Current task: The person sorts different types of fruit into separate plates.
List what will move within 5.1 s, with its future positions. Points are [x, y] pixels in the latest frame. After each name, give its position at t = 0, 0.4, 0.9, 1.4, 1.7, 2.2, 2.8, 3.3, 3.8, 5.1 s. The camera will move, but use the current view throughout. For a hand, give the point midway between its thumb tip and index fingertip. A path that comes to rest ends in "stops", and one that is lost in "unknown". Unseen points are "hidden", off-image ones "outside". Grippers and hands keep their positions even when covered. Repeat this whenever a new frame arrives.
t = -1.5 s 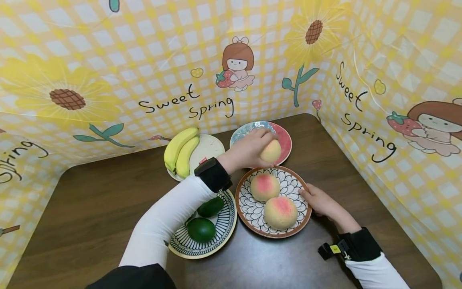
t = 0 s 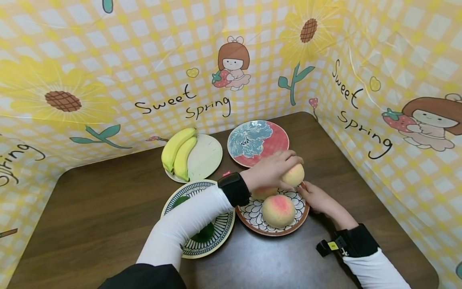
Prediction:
peach: [292, 174] [295, 179] [295, 182] [289, 185] [287, 186] [287, 186] [286, 188] [285, 187] [280, 187] [280, 187]
left hand: [290, 176] [291, 181] [291, 183] [286, 185] [284, 186] [284, 188] [289, 189] [283, 182] [230, 139] [163, 146]

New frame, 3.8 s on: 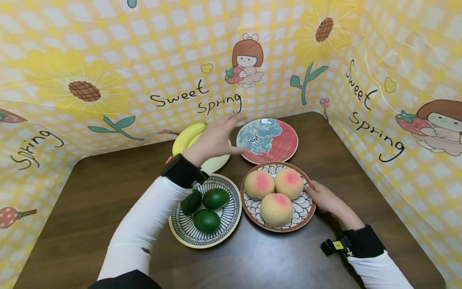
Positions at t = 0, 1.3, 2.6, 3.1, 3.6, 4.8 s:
yellow banana: [185, 137] [185, 137] [187, 136] [188, 136] [185, 133] [223, 114]
left hand: [241, 135] [175, 140] [179, 137] [178, 136] [176, 134] [216, 116]
right hand: [295, 186] [297, 186] [284, 141] [281, 142] [278, 142] [277, 143]

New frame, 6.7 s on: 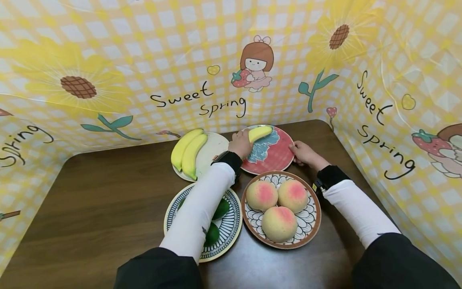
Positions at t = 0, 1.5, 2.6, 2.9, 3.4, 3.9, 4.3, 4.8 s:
left hand: [243, 136] [244, 136] [189, 126] [168, 137] [171, 143] stops

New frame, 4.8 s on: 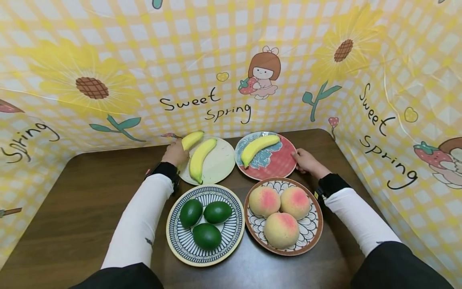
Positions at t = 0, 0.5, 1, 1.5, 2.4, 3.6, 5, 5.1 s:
yellow banana: [185, 144] [186, 140] [196, 136] [216, 133] [258, 134] [268, 150] [261, 151] [260, 151]
left hand: [178, 145] [180, 140] [188, 137] [209, 133] [250, 137] [259, 152] [249, 142] [244, 139]

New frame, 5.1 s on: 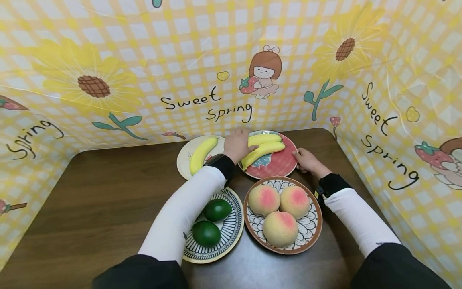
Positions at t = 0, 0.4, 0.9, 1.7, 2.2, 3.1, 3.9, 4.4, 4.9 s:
yellow banana: [199, 156] [199, 156] [199, 156] [201, 153] [199, 149] [221, 134] [264, 147] [271, 155] [270, 157]
left hand: [245, 138] [216, 133] [198, 141] [196, 152] [193, 148] [216, 134] [257, 145] [264, 154] [262, 154]

